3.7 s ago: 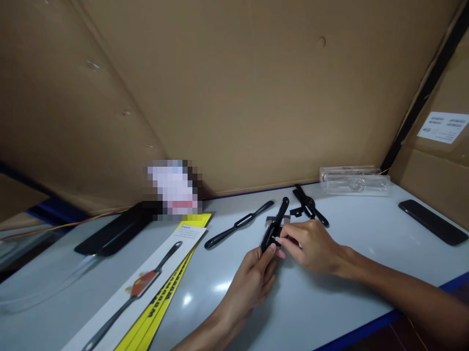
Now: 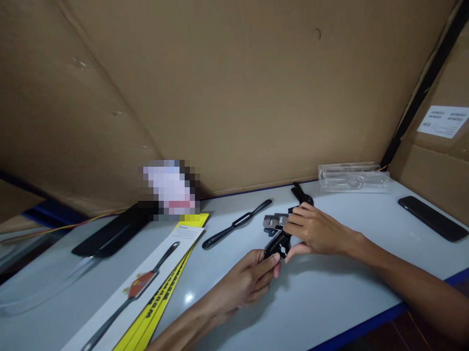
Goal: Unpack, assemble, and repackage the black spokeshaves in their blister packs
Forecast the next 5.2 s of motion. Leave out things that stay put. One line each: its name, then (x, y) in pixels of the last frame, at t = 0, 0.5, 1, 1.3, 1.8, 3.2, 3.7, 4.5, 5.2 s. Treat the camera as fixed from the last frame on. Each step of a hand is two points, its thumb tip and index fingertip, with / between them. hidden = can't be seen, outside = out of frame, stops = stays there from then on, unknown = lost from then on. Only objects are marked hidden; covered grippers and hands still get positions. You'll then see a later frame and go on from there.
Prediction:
black spokeshave: (278, 244) (276, 243) (277, 245) (277, 246) (275, 242) (277, 247) (275, 248) (271, 243) (290, 245)
left hand: (285, 251)/(275, 274) (285, 250)/(275, 273) (285, 251)/(272, 273) (285, 251)/(272, 273) (282, 247)/(272, 269) (284, 253)/(270, 270) (284, 261)/(267, 275) (281, 250)/(267, 268) (281, 250)/(282, 266)
right hand: (281, 259)/(289, 235) (278, 260)/(290, 231) (279, 262)/(289, 232) (279, 265)/(288, 232) (282, 247)/(277, 226) (285, 251)/(278, 242) (279, 259)/(282, 253) (277, 251)/(277, 243) (289, 216)/(304, 228)

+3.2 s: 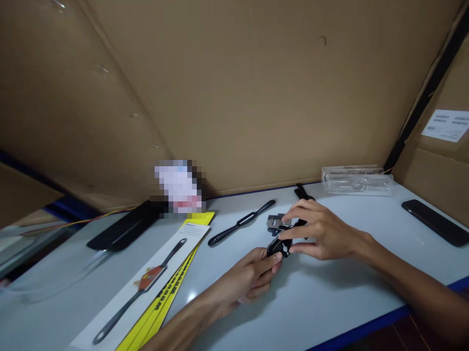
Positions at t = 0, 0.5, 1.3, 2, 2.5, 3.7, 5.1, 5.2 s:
black spokeshave: (280, 245) (279, 246) (276, 241) (300, 244) (338, 191) (329, 197) stops
left hand: (286, 252)/(272, 268) (287, 260)/(269, 273) (284, 249)/(270, 266) (284, 248)/(284, 264) (252, 226)/(250, 222) (246, 224)/(242, 228) (256, 221)/(255, 230) (256, 221)/(256, 228)
right hand: (288, 249)/(281, 240) (282, 257)/(284, 252) (280, 249)/(280, 242) (292, 216)/(306, 229) (344, 191)/(347, 201) (289, 226)/(290, 221) (272, 231)/(276, 219) (274, 228)/(275, 215)

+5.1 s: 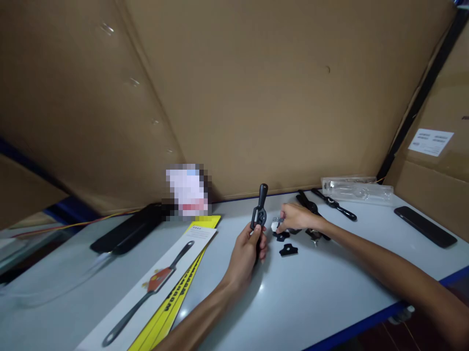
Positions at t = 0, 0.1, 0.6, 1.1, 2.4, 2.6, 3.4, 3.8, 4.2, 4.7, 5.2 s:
black spokeshave: (259, 218) (259, 218) (267, 222) (274, 227) (278, 230) (278, 231) (268, 226) (273, 227) (271, 227) (272, 227) (275, 229)
slotted steel blade: (276, 225) (278, 223) (293, 215) (280, 237) (282, 231) (282, 232) (272, 228) (276, 230) (275, 229) (275, 228) hidden
black blade cap: (289, 251) (289, 251) (289, 251) (289, 251) (289, 251) (289, 251) (289, 251) (289, 251) (289, 251) (289, 251) (282, 231)
left hand: (268, 222)/(264, 232) (268, 222)/(265, 230) (274, 226)/(273, 237) (285, 232)/(272, 252) (288, 234)/(281, 251) (288, 234)/(282, 253) (278, 229)/(270, 248) (283, 234)/(272, 253) (282, 231)/(271, 251) (283, 230)/(272, 250) (284, 233)/(273, 255)
right hand: (277, 234)/(280, 223) (278, 231)/(279, 220) (289, 214)/(295, 218) (288, 232)/(278, 233) (281, 227)/(290, 237) (281, 227)/(290, 237) (311, 219)/(313, 223) (320, 240)/(314, 241) (307, 231)/(305, 235) (290, 254)/(294, 251) (282, 228)/(289, 237)

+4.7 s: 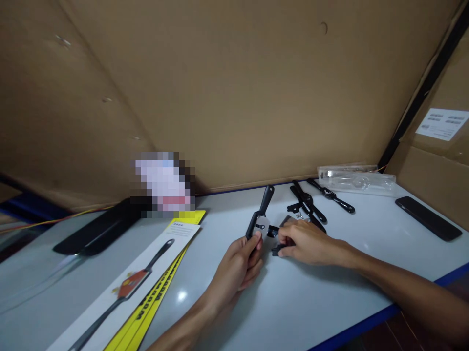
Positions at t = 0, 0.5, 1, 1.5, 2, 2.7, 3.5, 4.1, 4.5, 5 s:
black spokeshave: (258, 224) (262, 226) (263, 229) (265, 228) (263, 227) (264, 228) (264, 230) (270, 235) (271, 242) (268, 236)
black blade cap: (279, 250) (270, 229) (266, 230) (269, 229) (267, 228) (268, 229) (268, 231) (273, 236) hidden hidden
small silver thumbscrew: hidden hidden hidden hidden hidden hidden (289, 235) (279, 236) (276, 239) (273, 242)
left hand: (270, 229)/(259, 250) (272, 232)/(261, 254) (278, 234)/(262, 255) (275, 235)/(262, 258) (275, 236)/(259, 258) (277, 235)/(260, 258) (274, 235)/(261, 255) (283, 243)/(268, 260) (282, 246)/(269, 264) (279, 240)/(265, 258)
right hand: (281, 252)/(285, 249) (271, 225)/(279, 234) (269, 228)/(282, 247) (297, 190)/(303, 209) (306, 208)/(312, 216) (305, 231)/(301, 237) (296, 232)/(293, 236) (284, 236)/(283, 233) (281, 235)/(274, 238) (271, 234)/(273, 243)

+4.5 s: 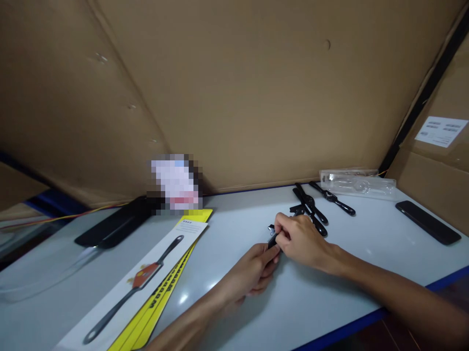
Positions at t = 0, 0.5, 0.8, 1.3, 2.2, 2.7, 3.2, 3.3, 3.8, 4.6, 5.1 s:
right hand: (284, 234)/(278, 236) (275, 232)/(276, 242) (277, 237)/(277, 240) (288, 237)/(288, 250) (282, 241)/(282, 240) (282, 237)/(275, 240) (280, 239)/(291, 248) (281, 240)/(290, 248) (282, 241)/(287, 249) (275, 241)/(283, 254) (279, 233)/(285, 245)

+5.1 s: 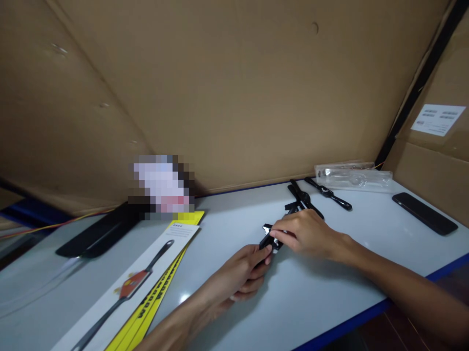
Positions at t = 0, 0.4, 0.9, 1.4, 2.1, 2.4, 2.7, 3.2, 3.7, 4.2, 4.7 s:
right hand: (273, 233)/(280, 244) (273, 236)/(275, 246) (274, 246)/(279, 243) (268, 242)/(274, 252) (270, 238)/(285, 249) (269, 238)/(279, 249) (269, 239)/(286, 253) (280, 257)/(275, 228) (278, 255)/(282, 236) (281, 249)/(272, 231) (277, 247)/(278, 248)

